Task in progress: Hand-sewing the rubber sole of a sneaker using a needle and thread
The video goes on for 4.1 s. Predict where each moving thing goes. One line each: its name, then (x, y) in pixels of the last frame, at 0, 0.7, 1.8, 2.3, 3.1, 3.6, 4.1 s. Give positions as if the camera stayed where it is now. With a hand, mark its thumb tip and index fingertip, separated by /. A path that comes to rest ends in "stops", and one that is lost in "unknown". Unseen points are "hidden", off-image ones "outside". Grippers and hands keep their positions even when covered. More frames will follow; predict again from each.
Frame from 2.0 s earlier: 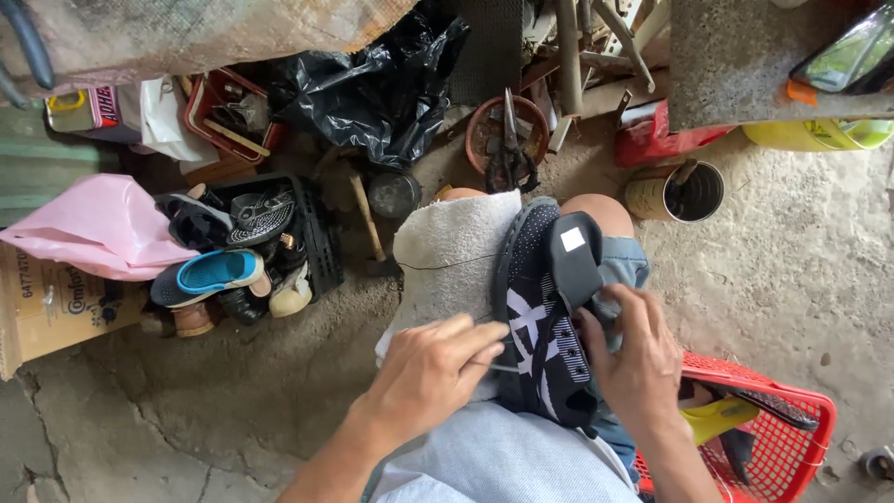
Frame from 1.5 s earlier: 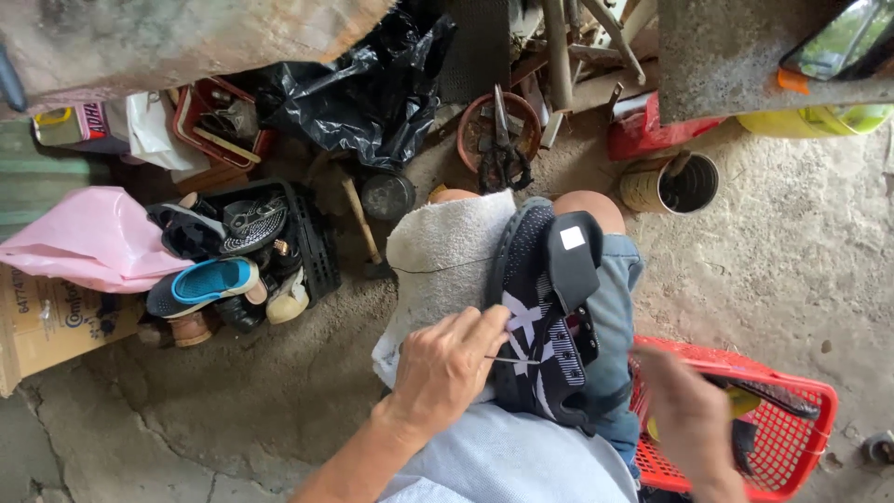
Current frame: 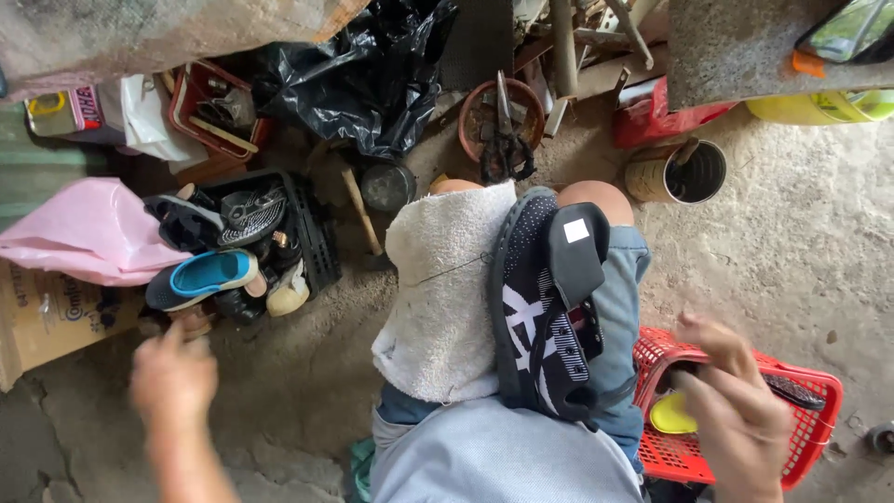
black sneaker with white stripes: (548, 307) (550, 302) (544, 305) (540, 301) (545, 295) (550, 289) (526, 313)
wooden-handled sewing awl: (177, 366) (448, 310) (399, 354) (429, 301) (441, 272) (454, 265) (406, 292)
black sewing thread: (450, 271) (486, 285) (469, 261) (469, 261) (469, 261) (469, 261) hidden
left hand: (192, 352)/(196, 329) (487, 295)/(490, 282) (433, 339)/(439, 294) (430, 311)/(465, 273) (452, 285)/(488, 261) (472, 274)/(508, 256) (421, 298)/(461, 276)
right hand: (685, 378)/(682, 397) (570, 357)/(558, 334) (535, 302)/(544, 317) (547, 302)/(541, 328) (535, 309)/(555, 337) (549, 306)/(557, 338) (654, 372)/(654, 352)

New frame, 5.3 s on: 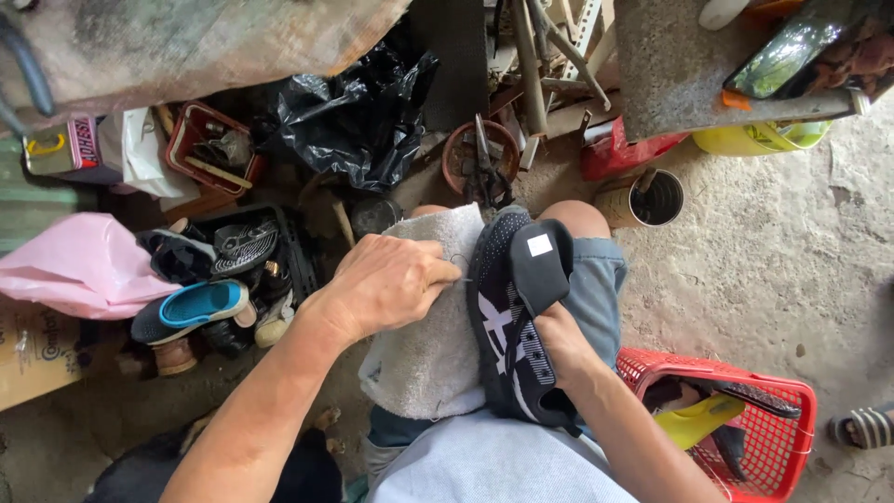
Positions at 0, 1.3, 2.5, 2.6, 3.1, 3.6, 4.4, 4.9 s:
wooden-handled sewing awl: (415, 277) (382, 303) (437, 336) (441, 326) (414, 341) (444, 365) (448, 245) (436, 330)
black sewing thread: (458, 258) (438, 283) (456, 269) (458, 266) (453, 271) (451, 279) (470, 234) (459, 266)
left hand: (446, 273)/(446, 290) (436, 315)/(398, 301) (467, 309)/(465, 304) (477, 302)/(466, 296) (448, 325)/(452, 327) (488, 337)/(485, 356) (501, 226)/(487, 224) (478, 299)/(468, 331)
right hand: (527, 317)/(517, 307) (620, 396)/(605, 387) (495, 336)/(510, 241) (510, 345)/(535, 252) (516, 340)/(537, 260) (465, 306)/(476, 234) stops

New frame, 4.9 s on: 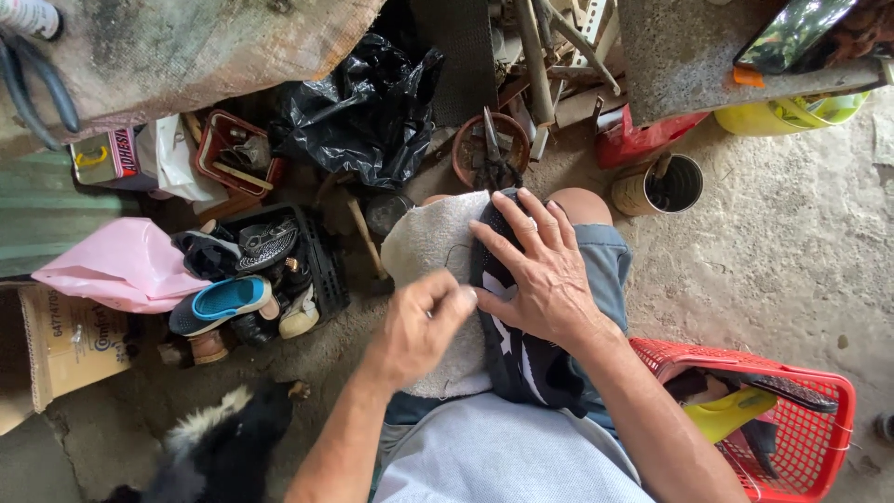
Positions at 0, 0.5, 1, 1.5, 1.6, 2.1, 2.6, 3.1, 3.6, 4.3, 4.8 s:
wooden-handled sewing awl: (429, 319) (408, 314) (385, 317) (399, 317) (399, 314) (393, 305) (400, 299) (417, 292) (437, 281) (430, 324) (379, 373)
black sewing thread: (453, 257) (448, 261) (440, 272) (444, 271) (446, 268) (448, 260) (448, 257) (465, 264) (470, 258) (442, 258) (428, 288)
left hand: (468, 288)/(461, 319) (427, 285)/(434, 279) (412, 289)/(421, 282) (431, 295)/(439, 291) (432, 294)/(440, 289) (431, 281)/(436, 280) (438, 279)/(442, 262) (462, 281)/(465, 239) (485, 272)/(489, 252) (469, 304)/(439, 326) (419, 348)/(401, 371)
right hand: (468, 293)/(473, 225) (465, 294)/(474, 223) (458, 296)/(452, 263) (458, 280)/(456, 276) (463, 279)/(460, 274) (463, 271)/(460, 271) (460, 268)/(456, 264) (480, 264)/(477, 260) (485, 259)/(481, 255) (465, 293)/(473, 221) (506, 300)/(513, 244)

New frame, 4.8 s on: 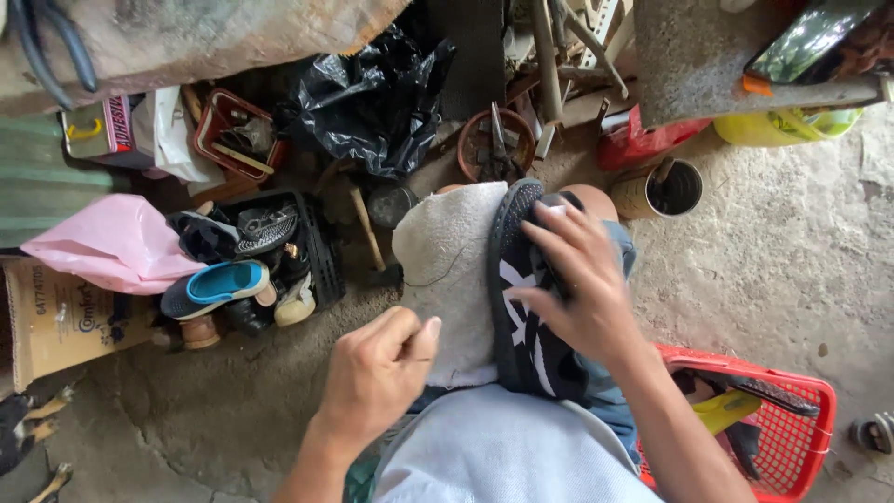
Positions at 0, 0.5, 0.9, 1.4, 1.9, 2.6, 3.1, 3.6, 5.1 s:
black sneaker with white stripes: (539, 292) (543, 292) (544, 287) (544, 286) (544, 286) (544, 286) (544, 286) (584, 296) (541, 291)
wooden-handled sewing awl: (395, 352) (413, 283) (379, 310) (419, 353) (474, 303) (455, 284) (141, 387) (112, 399) (442, 268)
black sewing thread: (447, 270) (454, 213) (447, 263) (450, 271) (453, 283) (449, 253) (444, 274) (453, 330) (487, 241)
left hand: (436, 329)/(416, 352) (449, 269)/(423, 184) (412, 273)/(389, 224) (471, 352)/(451, 366) (519, 297)/(488, 314) (483, 260)/(485, 231) (169, 372)/(177, 359) (130, 384)/(129, 367) (481, 242)/(489, 233)
right hand: (521, 286)/(534, 230) (594, 350)/(570, 280) (564, 312)/(563, 297) (613, 335)/(598, 314) (659, 412)/(642, 414) (605, 344)/(595, 319) (616, 326)/(596, 324) (682, 288)/(667, 305) (620, 368)/(630, 390)

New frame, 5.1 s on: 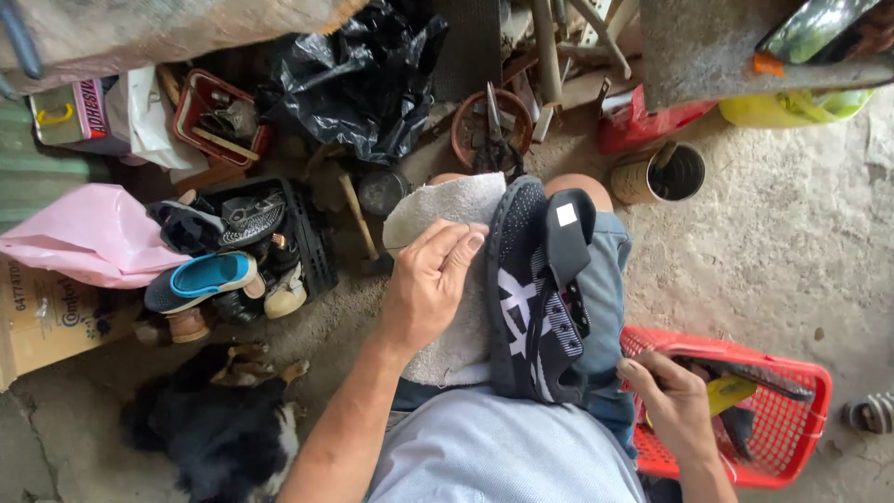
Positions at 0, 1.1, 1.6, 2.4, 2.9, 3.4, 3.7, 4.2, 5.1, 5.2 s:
wooden-handled sewing awl: (436, 270) (451, 309) (444, 296) (426, 314) (399, 326) (436, 301) (432, 299) (429, 285) (421, 278) (418, 282)
black sewing thread: (483, 238) (428, 267) (430, 261) (449, 252) (461, 246) stops
left hand: (477, 243)/(485, 231) (481, 277)/(476, 283) (484, 270)/(472, 282) (468, 283)/(466, 273) (430, 314)/(432, 269) (442, 315)/(468, 276) (442, 314)/(467, 276) (449, 290)/(481, 263) (433, 298)/(404, 287) (426, 302)/(398, 293)
right hand: (623, 365)/(633, 388) (546, 350)/(533, 330) (562, 352)/(531, 330) (533, 278)/(523, 280) (535, 276)/(519, 272) (539, 278)/(521, 273) (539, 280)/(524, 274) (539, 320)/(525, 322) (704, 351)/(694, 348) (688, 356)/(712, 345)

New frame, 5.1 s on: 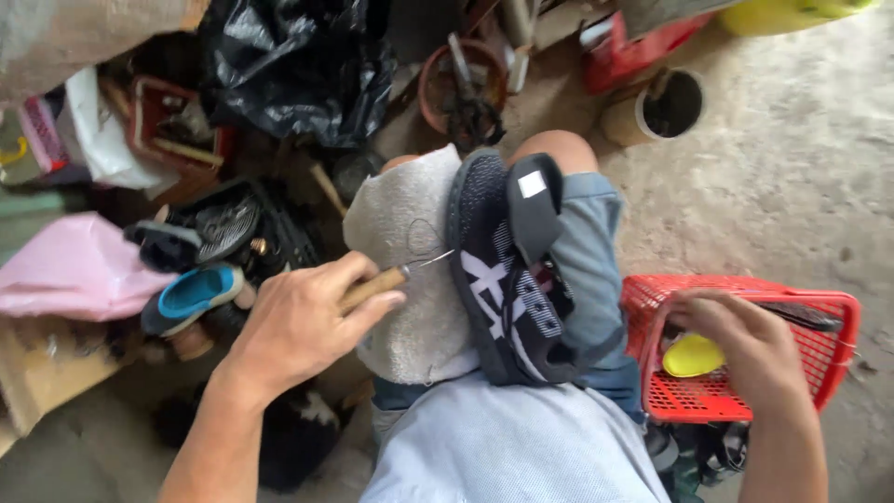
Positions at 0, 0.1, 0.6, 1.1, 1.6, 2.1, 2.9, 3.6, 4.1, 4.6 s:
wooden-handled sewing awl: (384, 284) (381, 289) (383, 286) (383, 286) (392, 283) (392, 253) (389, 262) (352, 285) (414, 318) (366, 390)
black sewing thread: (420, 238) (420, 238) (415, 244) (368, 255) (399, 226) (415, 208) (411, 216) (411, 223) (405, 235) (419, 237)
left hand: (396, 305)/(364, 298) (388, 312)/(358, 306) (351, 259)/(366, 244) (271, 263)/(269, 259) (422, 284)/(445, 258) (428, 256)/(445, 256) (450, 270)/(396, 267) (408, 279)/(380, 298) (462, 303)/(457, 315) (398, 358)/(360, 417)
right hand: (705, 313)/(695, 310) (691, 317)/(718, 300) (565, 311)/(560, 301) (586, 326)/(573, 311) (505, 278)/(488, 266) (483, 279)/(478, 255) (512, 315)/(514, 289) (624, 329)/(616, 286) (468, 285)/(449, 216) (493, 290)/(482, 223)

